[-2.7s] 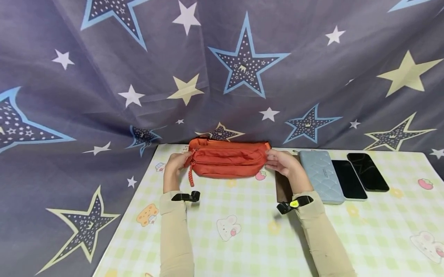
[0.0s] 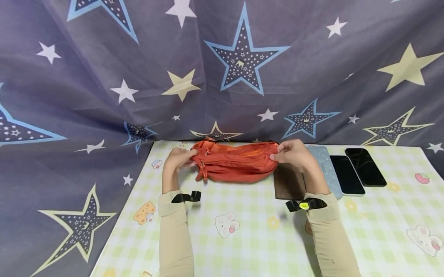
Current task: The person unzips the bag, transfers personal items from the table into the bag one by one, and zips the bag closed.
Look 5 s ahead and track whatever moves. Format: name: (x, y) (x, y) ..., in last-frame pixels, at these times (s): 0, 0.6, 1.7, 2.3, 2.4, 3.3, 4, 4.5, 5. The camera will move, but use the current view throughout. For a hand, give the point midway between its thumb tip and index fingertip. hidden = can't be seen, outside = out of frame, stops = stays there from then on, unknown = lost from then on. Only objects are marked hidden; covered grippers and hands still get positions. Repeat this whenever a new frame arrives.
orange-red waist bag: (234, 162) (239, 160) (242, 160) (240, 160) (242, 160) (243, 162) (242, 163) (243, 163) (246, 162)
right hand: (268, 156) (275, 161) (278, 161) (277, 147) (271, 142) (212, 150) (208, 148) (212, 150) (221, 146)

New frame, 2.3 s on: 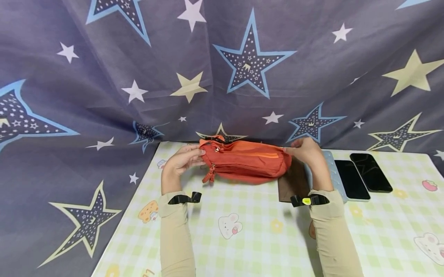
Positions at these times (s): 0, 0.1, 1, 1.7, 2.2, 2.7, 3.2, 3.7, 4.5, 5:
orange-red waist bag: (245, 161) (246, 161) (247, 163) (247, 163) (247, 164) (251, 163) (250, 162) (245, 162) (240, 158) (234, 156)
left hand: (202, 151) (201, 152) (201, 154) (202, 153) (203, 151) (204, 152) (203, 150) (202, 151) (194, 148) (186, 148)
right hand: (281, 149) (275, 144) (218, 151) (213, 148) (217, 150) (226, 146) (231, 151) (245, 150) (266, 146) (275, 144)

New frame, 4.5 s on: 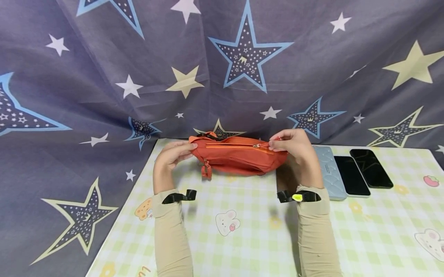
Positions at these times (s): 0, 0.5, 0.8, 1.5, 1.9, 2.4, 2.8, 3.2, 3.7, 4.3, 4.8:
orange-red waist bag: (238, 155) (231, 153) stops
left hand: (191, 145) (183, 145) (183, 145) (185, 145) (186, 143) (185, 142) (185, 142) (181, 142) (205, 153) (218, 150) (215, 148)
right hand: (264, 142) (273, 140) (276, 141) (275, 147) (274, 148) (239, 136) (232, 146) (236, 144) (234, 141) (232, 141) (232, 146)

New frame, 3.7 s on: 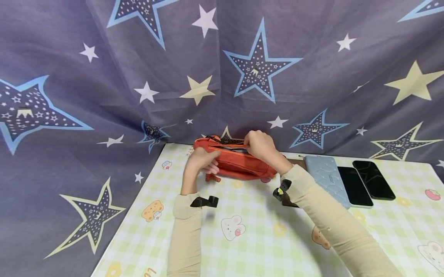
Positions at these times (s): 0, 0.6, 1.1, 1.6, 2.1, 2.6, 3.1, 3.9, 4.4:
orange-red waist bag: (235, 159) (237, 159) (239, 160) (250, 164) (250, 166) (252, 177) (253, 178) (252, 178) (250, 181)
left hand: (213, 157) (226, 156) (224, 153) (234, 151) (230, 147) (239, 155) (242, 157) stops
right hand: (242, 147) (240, 147) (241, 152) (253, 153) (262, 160) (261, 170) (263, 171) (261, 175) (254, 176)

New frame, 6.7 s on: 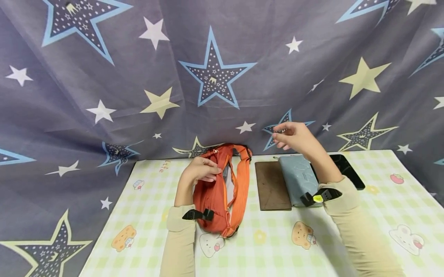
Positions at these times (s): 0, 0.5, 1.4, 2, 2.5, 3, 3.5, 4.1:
right hand: (267, 133) (282, 144) (292, 168) (286, 172) (288, 171) (288, 172) (290, 170) (294, 170)

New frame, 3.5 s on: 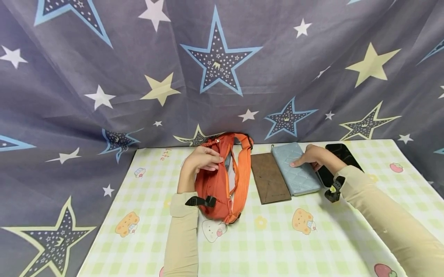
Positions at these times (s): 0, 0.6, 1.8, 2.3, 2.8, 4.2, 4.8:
light blue quilted wallet: (296, 168) (296, 167) (298, 168) (295, 160) (280, 155) (253, 173) (251, 178)
right hand: (292, 160) (295, 160) (298, 157) (299, 153) (284, 146) (256, 160) (252, 163)

